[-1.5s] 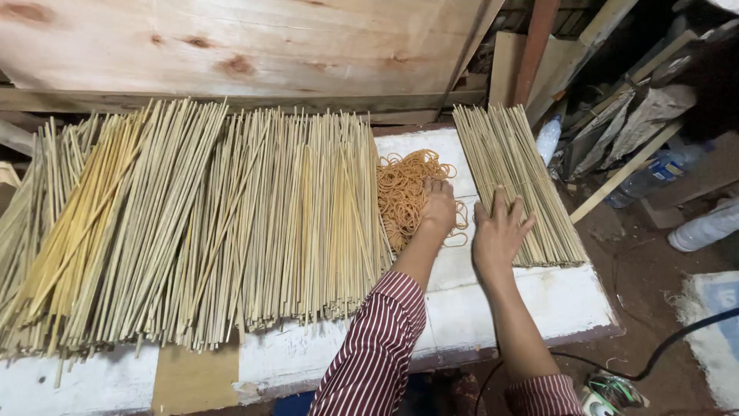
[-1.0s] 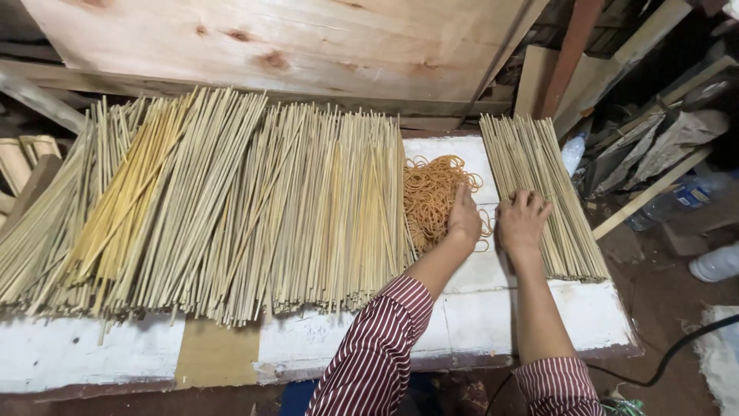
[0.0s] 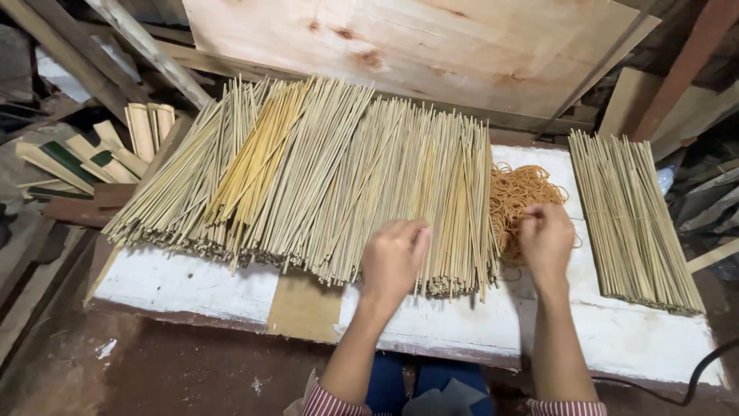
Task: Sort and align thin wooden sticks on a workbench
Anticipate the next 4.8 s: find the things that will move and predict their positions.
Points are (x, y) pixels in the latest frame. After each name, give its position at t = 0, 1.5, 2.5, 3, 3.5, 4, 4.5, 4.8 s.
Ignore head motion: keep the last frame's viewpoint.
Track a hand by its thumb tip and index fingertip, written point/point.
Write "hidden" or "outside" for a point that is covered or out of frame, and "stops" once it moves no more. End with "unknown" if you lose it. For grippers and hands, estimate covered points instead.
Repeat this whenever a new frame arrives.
pair of thin wooden sticks: hidden (486, 164) (566, 266) stops
pair of thin wooden sticks: hidden hidden hidden (357, 176) (579, 220) (567, 248) (556, 252) (556, 252)
left hand: (428, 234)/(428, 230) (462, 258)/(466, 231) (356, 235)/(349, 216) (338, 233)/(339, 220) (519, 305)/(528, 281) (528, 300)/(522, 295) (344, 252)/(339, 236) (339, 253)/(338, 241)
right hand: (529, 219)/(524, 215) (453, 255)/(464, 233) (416, 252)/(414, 243) (357, 221)/(349, 222) (530, 287)/(541, 276) (528, 283)/(537, 278) (343, 229)/(338, 221) (347, 234)/(349, 228)

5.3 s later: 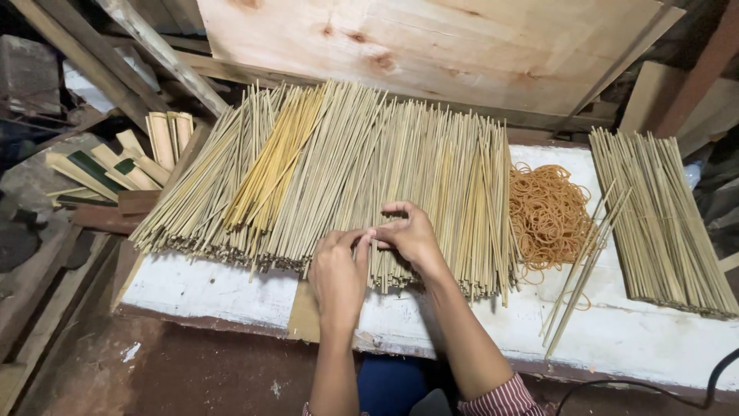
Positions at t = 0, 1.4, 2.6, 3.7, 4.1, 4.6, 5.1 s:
pair of thin wooden sticks: (376, 194) (583, 263) hidden hidden hidden hidden hidden
pair of thin wooden sticks: hidden hidden (360, 190) (573, 267) hidden hidden hidden
left hand: (364, 244)/(364, 239) (528, 300)/(526, 280) (348, 235)/(347, 235) (541, 352)/(549, 338) (428, 256)/(428, 248) (359, 248)/(355, 243) (356, 242)/(358, 235)
right hand: (372, 236)/(387, 210) (533, 283)/(541, 276) (356, 220)/(356, 215) (554, 315)/(559, 314) (464, 261)/(470, 249) (366, 232)/(367, 226) (366, 222)/(363, 220)

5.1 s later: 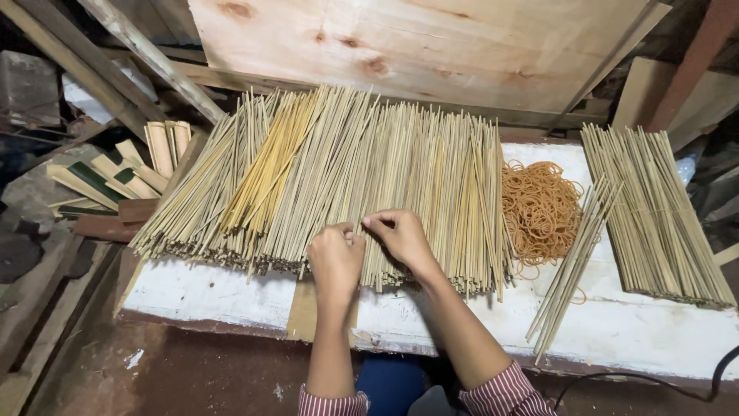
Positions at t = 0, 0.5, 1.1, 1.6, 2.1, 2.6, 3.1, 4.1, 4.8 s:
pair of thin wooden sticks: (365, 191) (480, 162) (576, 264) hidden hidden hidden hidden hidden hidden
pair of thin wooden sticks: hidden hidden hidden hidden hidden (378, 193) (453, 189) hidden hidden
left hand: (355, 243)/(357, 236) (456, 272)/(458, 255) (545, 311)/(548, 300) (355, 254)/(354, 246) (359, 254)/(354, 248) (355, 247)/(359, 242) (434, 266)/(435, 253) (342, 235)/(340, 229) (336, 234)/(335, 231)
right hand: (364, 223)/(361, 221) (454, 255)/(459, 236) (553, 302)/(545, 292) (362, 246)/(370, 239) (368, 240)/(383, 228) (380, 236)/(388, 217) (437, 237)/(440, 224) (395, 229)/(392, 220) (351, 218)/(349, 215)

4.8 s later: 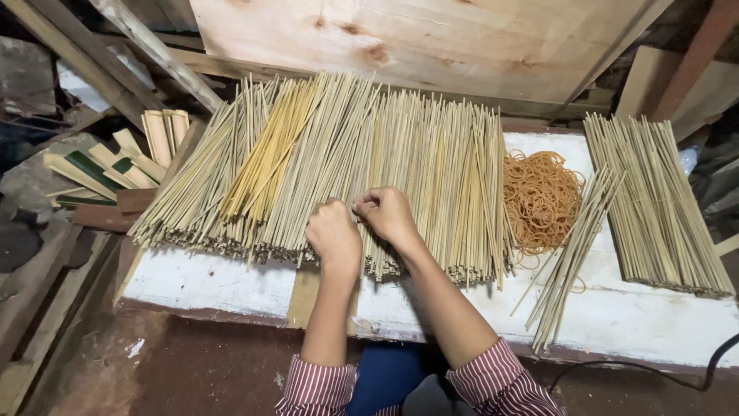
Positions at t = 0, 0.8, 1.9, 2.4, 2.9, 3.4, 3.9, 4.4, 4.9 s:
pair of thin wooden sticks: (358, 173) (539, 188) hidden hidden hidden hidden hidden hidden hidden
pair of thin wooden sticks: hidden hidden hidden (358, 183) (559, 216) (571, 256) hidden hidden hidden
left hand: (342, 223)/(340, 220) (508, 276)/(509, 260) (347, 236)/(345, 232) (352, 232)/(354, 225) (518, 285)/(526, 273) (535, 291)/(540, 278) (348, 234)/(346, 230) (350, 229)/(345, 223) (332, 230)/(328, 221)
right hand: (357, 207)/(355, 204) (505, 261)/(515, 245) (351, 222)/(346, 216) (364, 219)/(358, 221) (526, 279)/(528, 270) (550, 283)/(548, 277) (364, 229)/(360, 224) (362, 226)/(359, 219) (350, 222)/(349, 214)

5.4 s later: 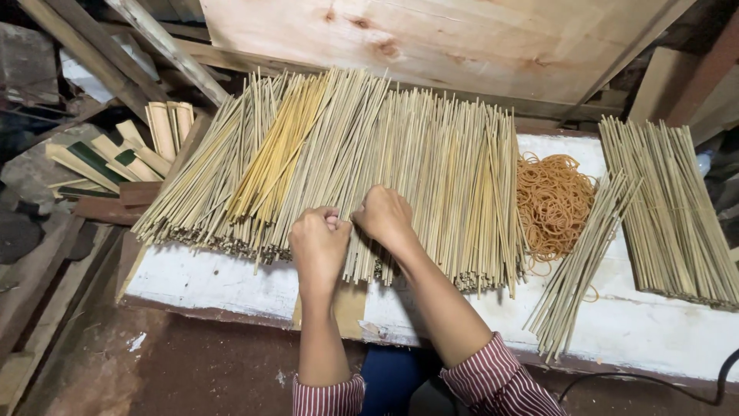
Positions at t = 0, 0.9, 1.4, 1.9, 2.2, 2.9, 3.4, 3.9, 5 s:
pair of thin wooden sticks: (358, 179) (389, 175) (584, 215) (590, 265) hidden hidden hidden hidden hidden
pair of thin wooden sticks: hidden hidden hidden hidden hidden hidden hidden (351, 172) (420, 176)
left hand: (339, 228)/(339, 218) (373, 245)/(376, 229) (550, 304)/(553, 293) (564, 312)/(564, 296) (414, 236)/(411, 225) (322, 212)/(324, 205) (334, 212)/(334, 212) (330, 214)/(338, 215) (410, 233)/(411, 227)
right hand: (360, 216)/(362, 222) (380, 217)/(378, 205) (550, 280)/(562, 262) (570, 289)/(586, 282) (455, 241)/(460, 224) (346, 203)/(351, 206) (346, 200)/(353, 203) (342, 202)/(355, 205) (412, 214)/(413, 210)

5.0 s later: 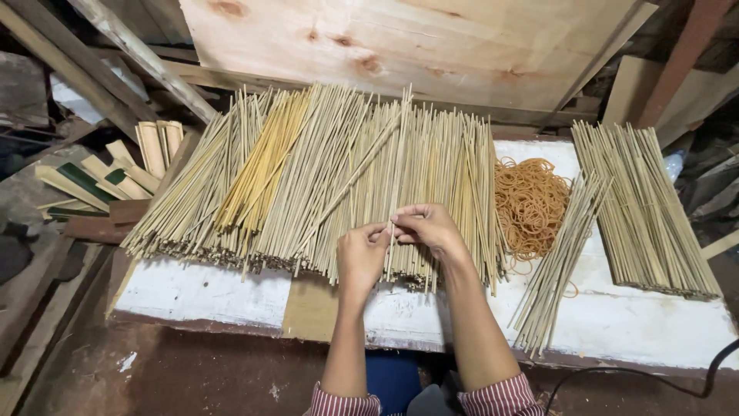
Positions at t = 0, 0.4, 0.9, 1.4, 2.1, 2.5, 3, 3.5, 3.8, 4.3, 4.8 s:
pair of thin wooden sticks: (398, 183) (383, 180) (399, 187) (455, 185) (563, 259) hidden hidden hidden hidden hidden hidden
pair of thin wooden sticks: hidden hidden hidden hidden hidden hidden (366, 188) (517, 205) (563, 257) hidden hidden
left hand: (390, 236)/(392, 232) (383, 228)/(383, 225) (364, 228)/(361, 220) (369, 228)/(357, 217) (541, 297)/(544, 294) (361, 226)/(360, 213) (348, 231)/(348, 225) (496, 283)/(503, 275) (528, 309)/(537, 302) (366, 226)/(365, 218) (342, 236)/(338, 232)
right hand: (393, 220)/(394, 215) (382, 217)/(385, 211) (398, 212)/(404, 204) (448, 225)/(445, 213) (540, 283)/(558, 279) (404, 231)/(403, 220) (364, 219)/(373, 205) (497, 264)/(504, 252) (546, 293)/(552, 284) (417, 242)/(414, 233) (339, 211)/(339, 203)

